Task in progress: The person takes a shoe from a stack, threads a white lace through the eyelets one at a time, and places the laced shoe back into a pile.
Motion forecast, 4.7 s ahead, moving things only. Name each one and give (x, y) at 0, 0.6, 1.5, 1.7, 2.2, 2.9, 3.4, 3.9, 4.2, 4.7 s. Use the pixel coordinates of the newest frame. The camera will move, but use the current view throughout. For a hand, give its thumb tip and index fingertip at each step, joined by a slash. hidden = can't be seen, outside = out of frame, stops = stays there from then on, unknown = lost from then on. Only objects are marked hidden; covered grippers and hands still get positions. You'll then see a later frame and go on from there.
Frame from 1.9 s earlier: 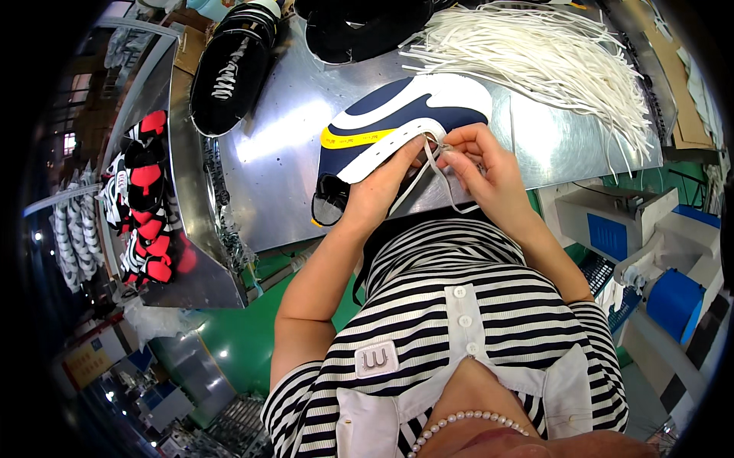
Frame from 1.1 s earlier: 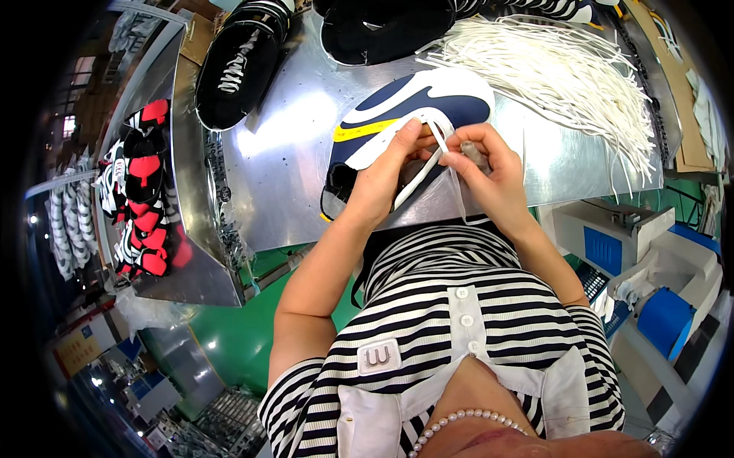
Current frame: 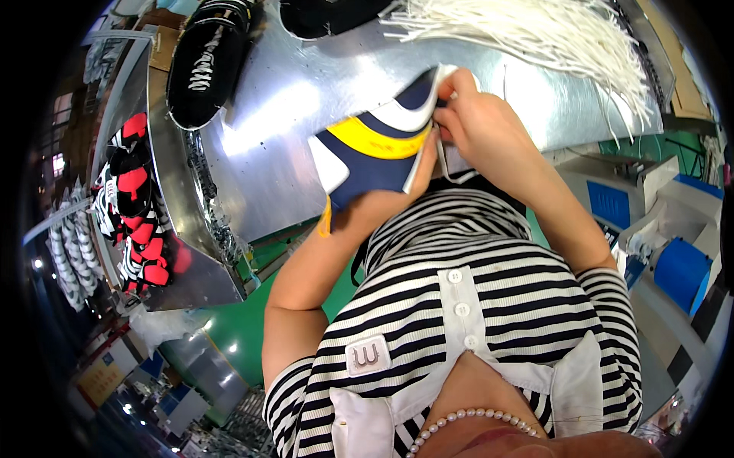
navy and white shoe upper: (378, 143) (376, 102) (262, 28) (390, 108) (387, 100) (401, 99) (400, 99) (379, 104) (375, 105) (398, 96)
white shoelace: (444, 160) (418, 135) (360, 83) (462, 119) (424, 90) (426, 74) (428, 81) (434, 135) (421, 127) (413, 102)
lacing awl: (469, 94) (484, 77) (488, 208) (503, 167) (450, 66) (456, 117) (468, 99) (480, 79) (473, 82) (498, 81)
left hand: (429, 130)/(433, 103) (394, 107)/(395, 101) (276, 60)/(268, 53) (389, 131)/(382, 117) (420, 113)/(408, 109) (419, 98)/(411, 98) (416, 125)/(423, 109) (393, 121)/(397, 116) (405, 117)/(399, 122) (304, 97)/(301, 88)
right hand: (438, 115)/(449, 98) (446, 94)/(452, 71) (484, 219)/(485, 214) (480, 175)/(482, 172) (424, 71)/(424, 66) (448, 119)/(455, 117) (428, 116)/(436, 101) (447, 95)/(463, 68) (436, 91)/(454, 63) (463, 83)/(471, 66)

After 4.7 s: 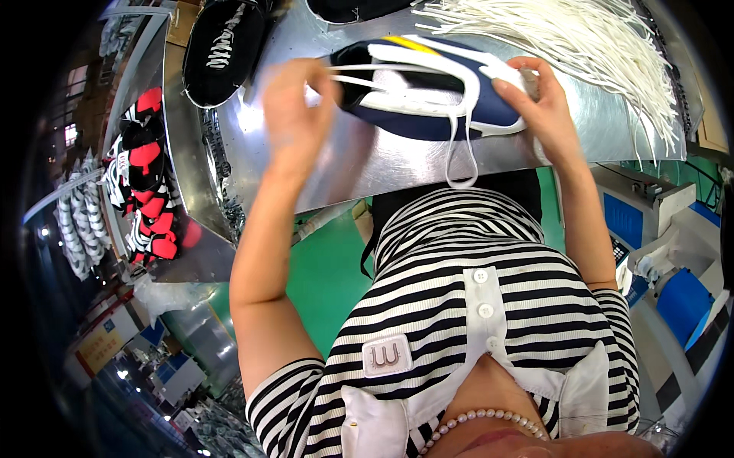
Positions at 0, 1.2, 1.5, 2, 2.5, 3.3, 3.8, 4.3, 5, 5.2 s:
navy and white shoe upper: (427, 89) (415, 98) (416, 98) (424, 97) (422, 99) (414, 102) (418, 101) (419, 114) (428, 120) (412, 123)
white shoelace: (442, 97) (449, 97) (443, 106) (450, 104) (460, 110) (449, 112) (445, 101) (451, 126) (468, 110) (452, 133)
lacing awl: (531, 86) (477, 76) (465, 90) (459, 90) (465, 49) (465, 46) (460, 133) (487, 147) (463, 106) (456, 94)
left hand: (328, 82)/(326, 73) (433, 63)/(437, 93) (439, 89)/(429, 87) (435, 91)/(430, 89) (431, 94)/(436, 110) (420, 134)/(418, 125) (428, 126)/(413, 111) (428, 147)/(423, 136) (437, 162)/(431, 142) (430, 134)/(389, 92)
right hand: (496, 84)/(504, 67) (452, 81)/(457, 65) (445, 95)/(456, 70) (466, 90)/(471, 92) (469, 53)/(463, 47) (467, 54)/(461, 41) (460, 135)/(465, 126) (469, 153)/(477, 142) (515, 22)/(501, 13) (426, 104)/(426, 98)

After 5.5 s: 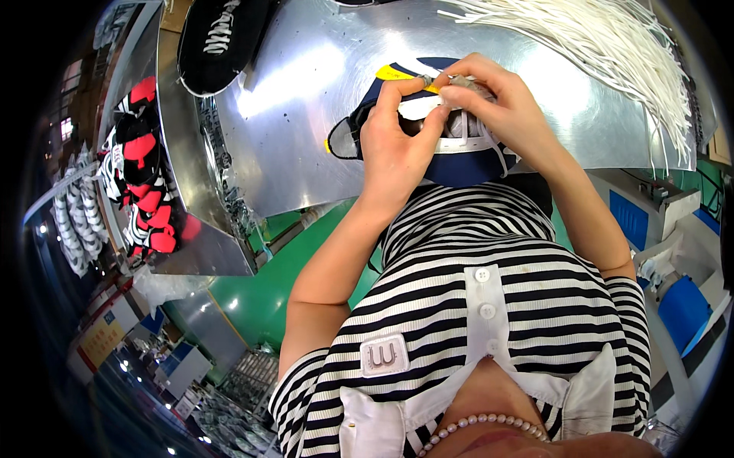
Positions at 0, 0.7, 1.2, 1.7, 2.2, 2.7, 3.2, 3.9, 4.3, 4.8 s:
navy and white shoe upper: (430, 120) (440, 99) (447, 100) (443, 73) (460, 55) (441, 84) (445, 82) (443, 98) (439, 104) (451, 110)
white shoelace: (468, 132) (450, 116) (477, 104) (491, 89) (498, 75) (485, 78) (476, 78) (473, 115) (459, 117) (489, 114)
lacing awl: (468, 87) (503, 93) (524, 97) (497, 215) (512, 150) (519, 79) (510, 127) (605, 135) (472, 106) (555, 69)
left hand: (443, 110)/(420, 89) (442, 113)/(438, 77) (425, 106)/(421, 76) (459, 103)/(447, 88) (471, 102)/(470, 82) (465, 114)/(458, 86) (471, 108)/(451, 94) (459, 132)/(454, 126) (451, 135)/(455, 132) (467, 138)/(457, 95)
right hand: (445, 96)/(443, 84) (452, 109)/(454, 92) (498, 95)/(512, 88) (497, 217)/(497, 208) (494, 146)/(490, 151) (491, 77)/(489, 62) (506, 128)/(510, 122) (580, 126)/(582, 112) (468, 118)/(466, 105) (521, 67)/(504, 55)

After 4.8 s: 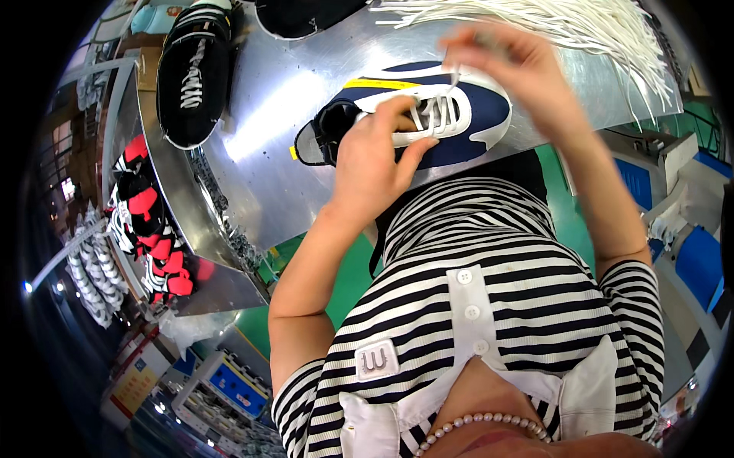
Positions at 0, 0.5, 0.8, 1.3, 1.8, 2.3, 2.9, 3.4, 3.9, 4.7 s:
navy and white shoe upper: (407, 114) (398, 120) (401, 119) (397, 118) (403, 117) (409, 102) (406, 107) (409, 108) (404, 105) (414, 130)
white shoelace: (438, 111) (437, 118) (437, 119) (422, 118) (426, 114) (416, 100) (426, 102) (428, 100) (427, 92) (445, 126)
lacing awl: (493, 46) (443, 75) (462, 104) (457, 81) (474, 84) (446, 178) (471, 111) (468, 118) (455, 132) (475, 93)
left hand: (429, 138)/(409, 99) (416, 105)/(380, 83) (413, 110)/(379, 85) (398, 116)/(368, 85) (408, 122)/(384, 78) (395, 77)/(374, 62) (400, 133)/(392, 114) (406, 135)/(397, 123) (423, 131)/(405, 116) (438, 167)/(432, 149)
right hand: (457, 54)/(440, 47) (421, 84)/(418, 73) (451, 105)/(452, 96) (454, 92)/(452, 83) (442, 93)/(435, 72) (428, 186)/(419, 178) (437, 113)/(438, 114) (431, 119)/(435, 116) (451, 137)/(460, 130) (454, 99)/(456, 87)

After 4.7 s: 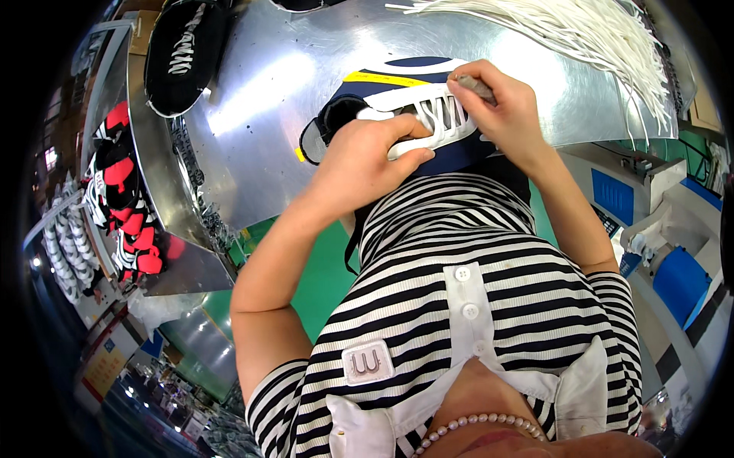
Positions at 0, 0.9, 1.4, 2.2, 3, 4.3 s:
navy and white shoe upper: (407, 117) (395, 124) (384, 142) (361, 123) (367, 113) (308, 118)
white shoelace: (440, 116) (424, 120) (409, 153) (373, 126) (383, 122) (336, 135)
lacing awl: (475, 87) (460, 131) (445, 106) (420, 91) (420, 84) (407, 120)
left hand: (428, 157)/(423, 138) (407, 158)/(412, 134) (400, 172)/(385, 157) (359, 102)/(348, 119) (369, 68)/(355, 95) (298, 122)/(299, 100)
right hand: (452, 90)/(455, 78) (466, 136)/(456, 129) (427, 115)/(431, 106) (398, 97)/(409, 85) (406, 91)/(412, 83) (383, 128)/(386, 122)

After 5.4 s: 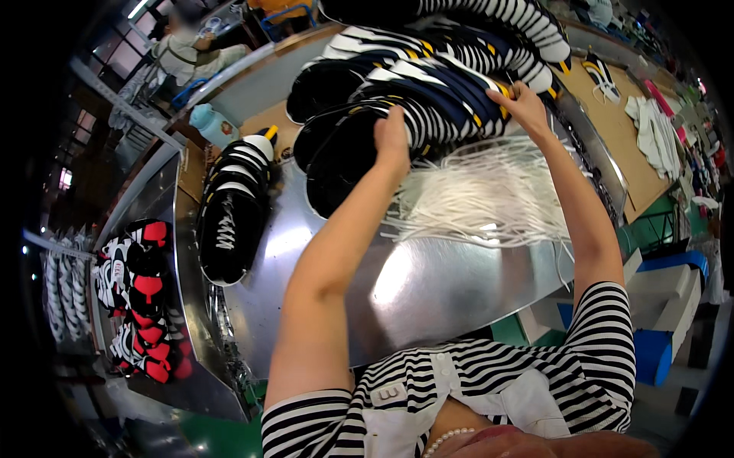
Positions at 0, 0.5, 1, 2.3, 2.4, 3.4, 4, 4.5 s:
lacing awl: hidden hidden hidden (459, 290) (452, 290) (452, 302) (441, 311) hidden
stack of nested shoe uppers: (413, 120) (358, 163) (338, 181) (346, 224) stops
navy and white shoe upper: (350, 166) (334, 231) (321, 244) (398, 308) (394, 306) (395, 297) (384, 300) (373, 280)
white shoelace: hidden hidden hidden (447, 309) (443, 309) (439, 308) (435, 314) (414, 318)
left hand: (398, 109)/(405, 114) (349, 175)/(351, 172) (347, 202)/(346, 193) (352, 346)/(348, 329) (364, 341)/(358, 325) (428, 303)/(432, 296) (426, 311)/(425, 295) (373, 288)/(381, 283)
right hand: (491, 94)/(514, 103) (446, 106)/(457, 98) (433, 203)/(430, 198) (440, 293)/(439, 277) (436, 292)/(436, 276) (435, 307)/(446, 294) (448, 304)/(445, 297) (441, 286)/(448, 257)

